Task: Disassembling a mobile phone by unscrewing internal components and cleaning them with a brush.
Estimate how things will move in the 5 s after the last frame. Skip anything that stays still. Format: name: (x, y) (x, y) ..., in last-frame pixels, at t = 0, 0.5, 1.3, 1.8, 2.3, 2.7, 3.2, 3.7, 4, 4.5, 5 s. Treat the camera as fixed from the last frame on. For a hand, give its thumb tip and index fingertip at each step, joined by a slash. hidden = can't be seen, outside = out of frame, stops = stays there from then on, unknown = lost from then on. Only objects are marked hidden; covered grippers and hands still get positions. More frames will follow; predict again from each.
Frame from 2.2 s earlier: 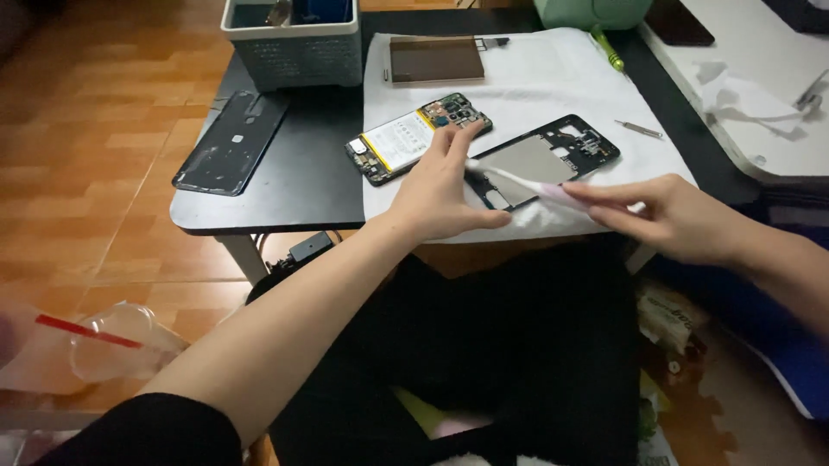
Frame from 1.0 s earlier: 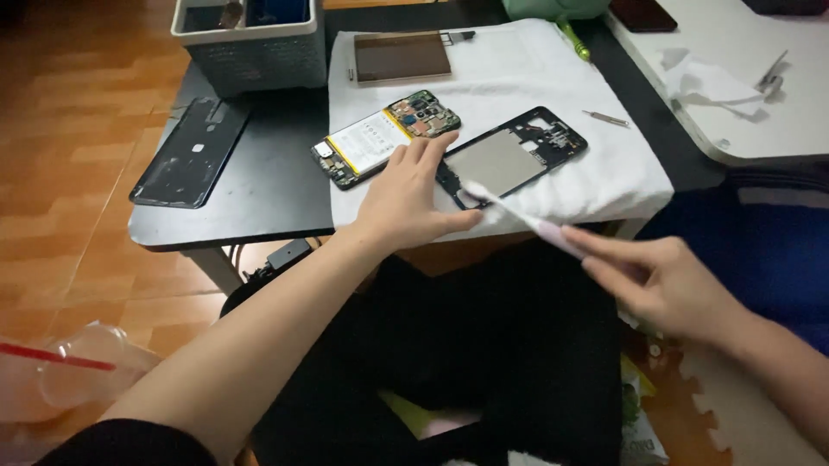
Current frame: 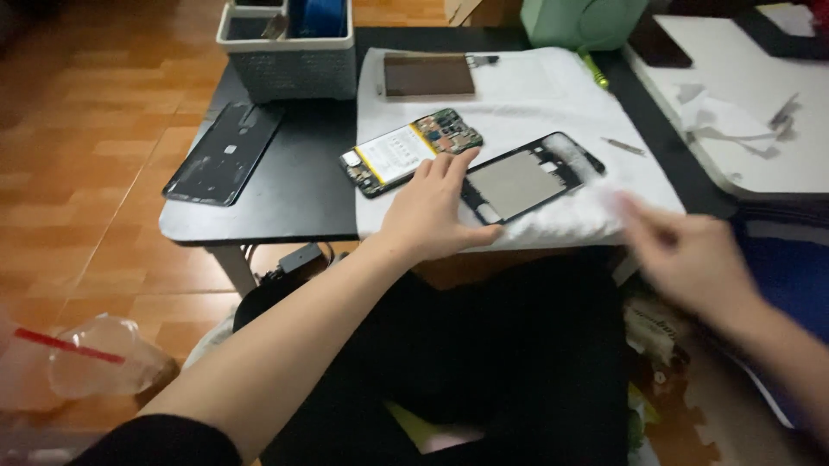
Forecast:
pink and white toothbrush: (606, 194) (640, 216) (640, 192) (696, 111) (751, 33) (776, 14) stops
black phone midframe with grey panel: (530, 179) (533, 174) (534, 175) (530, 148) (513, 123) (444, 111) (418, 145) (420, 147) (419, 145) (425, 137) (427, 144)
phone body with battery and screen: (409, 150) (409, 150) (409, 150) (409, 150) (409, 150) (409, 150) (409, 150) (409, 150) (409, 150) (419, 131) (421, 137)
left hand: (500, 232)/(480, 151) (503, 232)/(480, 152) (503, 229)/(479, 151) (498, 200)/(471, 137) (444, 127)/(451, 116) (356, 100)/(364, 111) (347, 141)/(342, 143) (344, 147)/(339, 147) (359, 150)/(357, 133) (436, 151)/(404, 123) (438, 153)/(406, 126)
right hand: (629, 236)/(615, 199) (660, 271)/(646, 225) (660, 224)/(649, 193) unknown

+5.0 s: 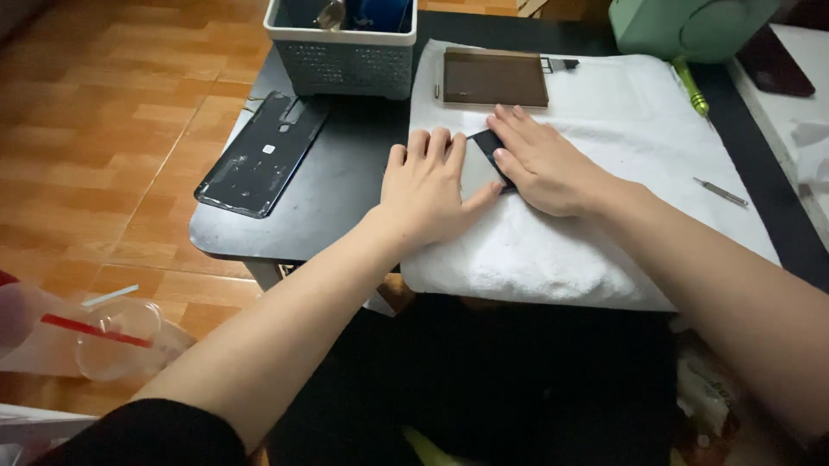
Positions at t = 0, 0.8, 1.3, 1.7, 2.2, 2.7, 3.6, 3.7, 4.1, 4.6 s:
black phone midframe with grey panel: (482, 166) (474, 172) (489, 173) (534, 172) (576, 170) (570, 147) (580, 137) (583, 137) (565, 155) (558, 176)
phone body with battery and screen: (482, 168) (479, 181) (497, 184) (555, 183) (602, 179) (593, 155) (608, 146) (613, 146) (600, 169) (583, 189)
left hand: (496, 183)/(461, 143) (503, 201)/(451, 145) (513, 126)/(479, 134) (574, 96)/(530, 137) (560, 102)/(519, 154) (522, 66)/(504, 123) (569, 131)/(544, 176) (572, 128)/(543, 174) (561, 134)/(534, 174) (543, 71)/(512, 111)
right hand: (499, 153)/(489, 122) (491, 147)/(492, 115) (525, 91)/(514, 101) (581, 85)/(575, 129) (644, 124)/(624, 154) (647, 117)/(620, 144) (655, 118)/(641, 144) (652, 115)/(639, 142) (570, 59)/(556, 121) (557, 78)/(564, 152)

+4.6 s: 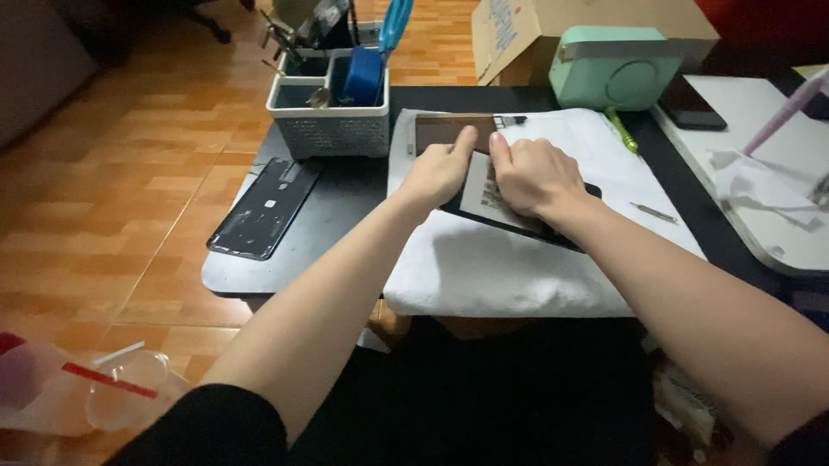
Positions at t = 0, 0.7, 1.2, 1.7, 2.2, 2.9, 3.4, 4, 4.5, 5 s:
black phone midframe with grey panel: (510, 207) (499, 192) (508, 208) (468, 202) (468, 183) (500, 183) (513, 171) (510, 161) hidden hidden
phone body with battery and screen: (510, 210) (499, 195) (508, 210) (468, 205) (467, 187) (500, 185) (500, 192) (499, 191) (496, 191) (492, 178)
left hand: (483, 127)/(470, 158) (455, 130)/(454, 151) (529, 154)/(498, 180) (482, 146)/(467, 167) (474, 151)/(456, 166) (487, 184)/(482, 181) (498, 170)/(503, 163) (509, 169)/(509, 158) (505, 162)/(504, 161) (449, 156)/(446, 152)
right hand: (498, 131)/(513, 188) (546, 138)/(548, 183) (543, 135)/(548, 184) (490, 185)/(501, 145) (508, 177)/(490, 171) (511, 181)/(521, 193) (516, 189)/(515, 178) (533, 175)/(516, 164) (539, 176)/(531, 173) (565, 166)/(555, 166)

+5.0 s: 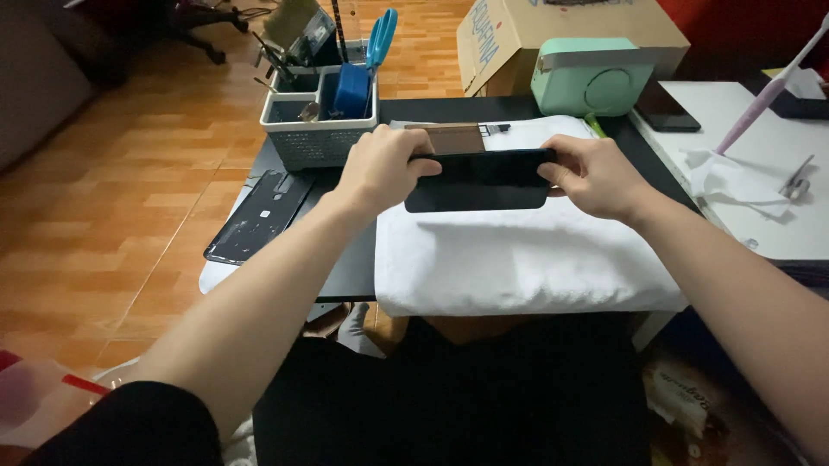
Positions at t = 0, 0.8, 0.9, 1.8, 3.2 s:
phone body with battery and screen: (477, 181) (492, 176) (492, 174) (480, 184) (493, 213)
left hand: (434, 161)/(432, 158) (432, 157)/(425, 155) (431, 155)/(425, 156) (426, 134)/(436, 170) (472, 155)/(445, 197)
right hand: (546, 168)/(536, 168) (563, 146)/(562, 158) (568, 134)/(562, 160) (552, 137)/(549, 167) (521, 146)/(528, 193)

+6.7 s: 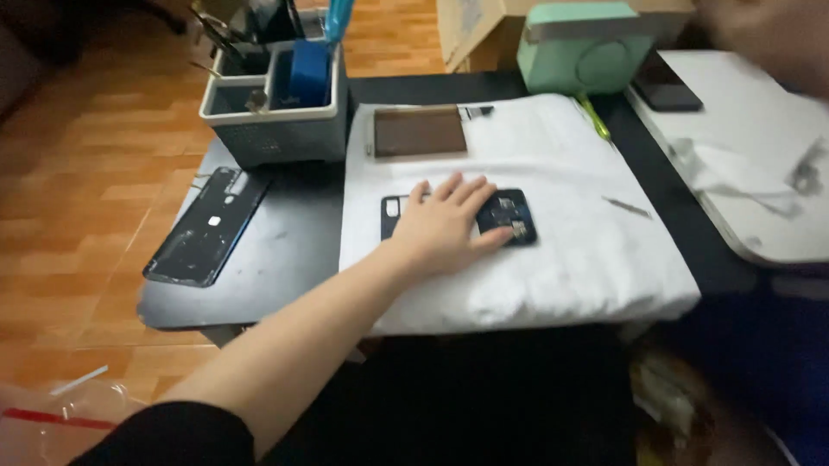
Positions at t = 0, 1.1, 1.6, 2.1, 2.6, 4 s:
pink and white toothbrush: hidden (525, 239) (464, 239) (457, 244) (459, 271) (604, 281)
black phone midframe with grey panel: (469, 217) (459, 236) (454, 237) (451, 239) (459, 243) (468, 236)
phone body with battery and screen: (469, 220) (459, 239) (454, 240) (451, 241) (459, 246) (468, 239)
left hand: (513, 235)/(496, 189) (438, 216)/(433, 187) (410, 237)/(389, 168) (410, 249)/(391, 179) (357, 175)/(386, 180) (454, 206)/(465, 188)
right hand: (698, 47)/(719, 19) (515, 284)/(502, 256) (470, 279)/(452, 254) (455, 288)/(438, 258) (477, 307)/(461, 274) (594, 322)/(594, 296)

